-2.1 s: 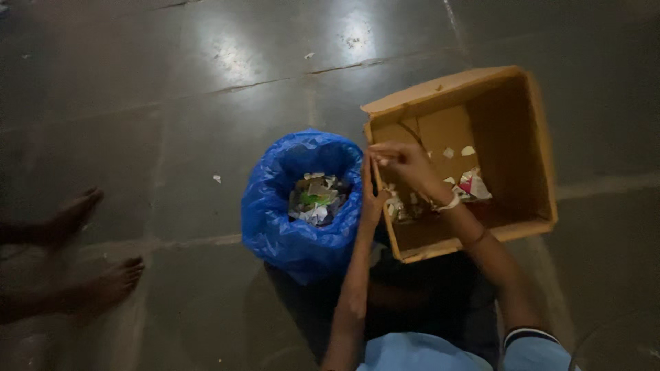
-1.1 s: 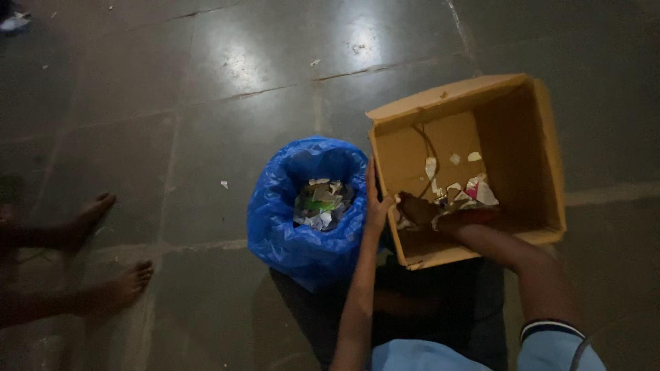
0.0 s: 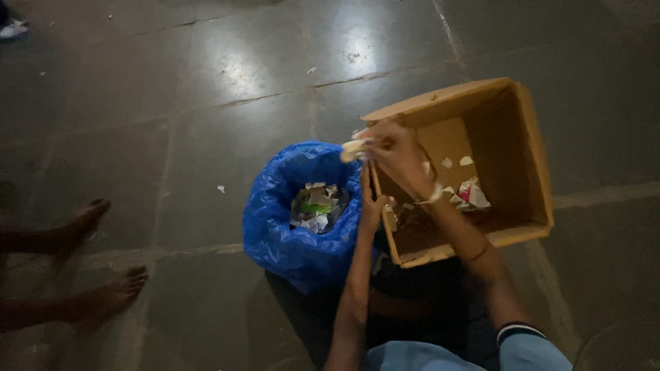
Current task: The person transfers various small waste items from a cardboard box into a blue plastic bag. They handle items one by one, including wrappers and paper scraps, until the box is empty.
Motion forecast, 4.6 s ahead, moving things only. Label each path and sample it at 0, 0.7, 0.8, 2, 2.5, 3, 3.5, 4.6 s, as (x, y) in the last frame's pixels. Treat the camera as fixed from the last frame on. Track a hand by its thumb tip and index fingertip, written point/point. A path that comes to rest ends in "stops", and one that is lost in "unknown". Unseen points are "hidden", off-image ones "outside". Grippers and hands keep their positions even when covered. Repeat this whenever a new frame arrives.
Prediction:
cream paper scraps: (354, 149) (315, 194) (315, 194) (315, 194) (315, 194) hidden hidden hidden
white and brown card scrap: hidden hidden hidden (422, 181) (379, 170) (322, 196) stops
right hand: (365, 146)/(363, 136) (386, 164)/(381, 162) (401, 161)/(397, 158) (424, 185)/(426, 183) (393, 170)/(389, 167) (342, 192)/(332, 185) (396, 200)/(388, 179) (397, 230)/(387, 215)

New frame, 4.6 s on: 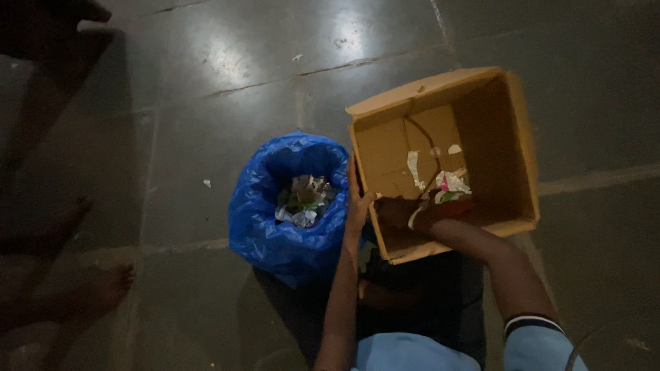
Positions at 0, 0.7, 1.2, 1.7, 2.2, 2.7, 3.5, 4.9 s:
white torn paper piece: hidden (377, 216) (373, 183) (320, 167) (299, 194) (299, 194) (299, 194) hidden
pink and white wrapper with scraps: (451, 183) (451, 183) (451, 183) (451, 183) (451, 183) (460, 188) (434, 178) (294, 202)
left hand: (378, 195)/(353, 156) (374, 198)/(349, 157) (363, 204)/(341, 163) (369, 195)/(354, 172) (370, 197)/(348, 162) stops
right hand: (386, 223)/(376, 209) (380, 221)/(372, 212) (380, 186)/(382, 181) (327, 167)/(317, 156) (404, 138)/(407, 137) (415, 184)/(421, 184) (421, 159)/(420, 159) (398, 161)/(398, 156)

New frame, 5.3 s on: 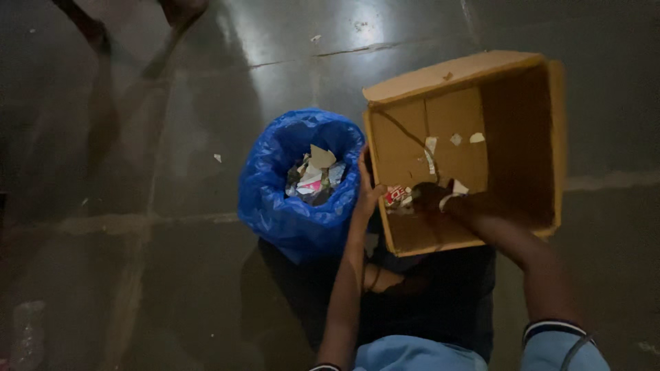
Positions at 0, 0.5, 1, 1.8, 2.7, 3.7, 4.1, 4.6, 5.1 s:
red and green wrapper bunch: (441, 201) (426, 206) (422, 179) (418, 116) (307, 179) stops
right hand: (418, 206)/(416, 192) (411, 203)/(408, 187) (416, 166)/(414, 157) (435, 92)/(422, 79) (370, 119)/(369, 112) (387, 202)/(386, 191) (387, 208)/(385, 198) (389, 208)/(386, 198) (387, 199)/(385, 189)

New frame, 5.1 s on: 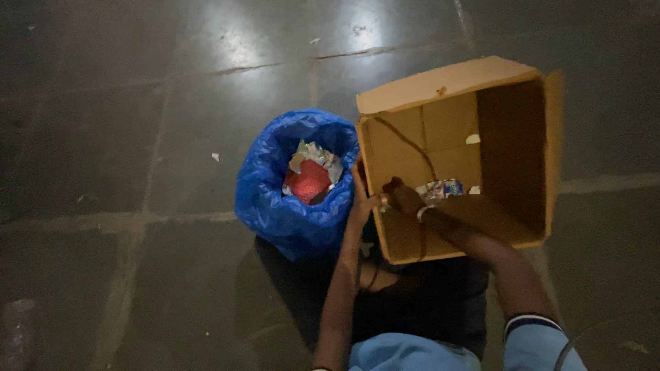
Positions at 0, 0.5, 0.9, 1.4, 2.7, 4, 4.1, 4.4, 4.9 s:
red and white printed wrapper bunch: (387, 200) (434, 123) (324, 148) (312, 162) stops
blue wrapper with paper scraps: (452, 188) (452, 188) (452, 188) (452, 188) (452, 188) (417, 193) (418, 191) (427, 187) (386, 172)
right hand: (386, 201)/(385, 192) (436, 129)/(438, 117) (335, 155)/(334, 139) (377, 153)/(377, 149) (456, 160)/(460, 161) (406, 204)/(411, 202) (409, 202)/(415, 199) (423, 192)/(425, 188) (384, 169)/(386, 161)

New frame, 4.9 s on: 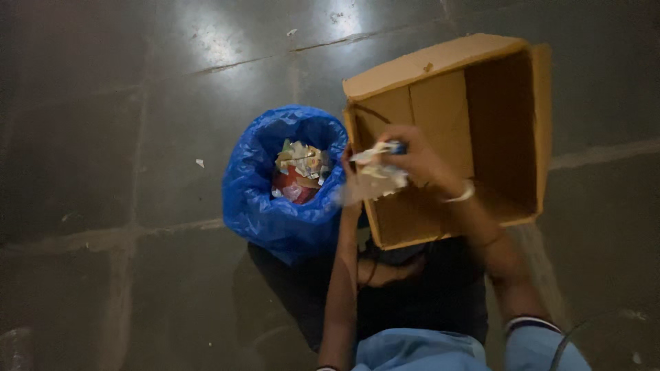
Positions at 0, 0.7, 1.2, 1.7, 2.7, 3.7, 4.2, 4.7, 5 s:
open cardboard box: (448, 142) (448, 142) (451, 140) (454, 141) (461, 142) (459, 145) (457, 144) (456, 144) (451, 141)
blue wrapper with paper scraps: (381, 165) (306, 161) stops
small white paper scrap: (390, 190) (390, 190) (390, 190) (386, 189) (386, 139) hidden hidden hidden hidden
tiny paper scrap: hidden hidden hidden hidden hidden hidden (379, 192) (383, 180) (386, 155)
right hand: (379, 161)/(380, 153) (369, 153)/(363, 136) (399, 180)/(401, 175) (380, 199)/(386, 194) (392, 146)/(390, 134) (383, 201)/(383, 198) (389, 204)/(388, 200) (385, 191)/(384, 186) (387, 160)/(386, 152)

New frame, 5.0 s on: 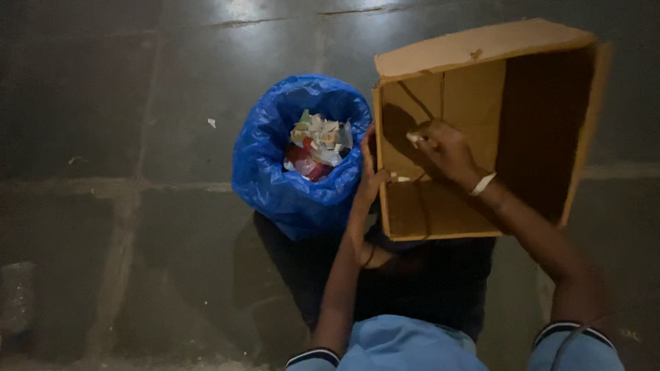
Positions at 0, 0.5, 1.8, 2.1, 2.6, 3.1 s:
tiny white paper bit: (402, 179) (402, 179) (409, 139) (371, 122) hidden hidden
left hand: (391, 172)/(373, 128) (389, 167)/(370, 131) (394, 169)/(376, 123) (394, 154)/(376, 124) (396, 152)/(377, 115) (392, 174)/(386, 144)
right hand: (415, 143)/(415, 135) (378, 131)/(374, 118) (419, 143)/(418, 137) (380, 131)/(380, 115) (421, 217)/(436, 182) (432, 209)/(441, 194)

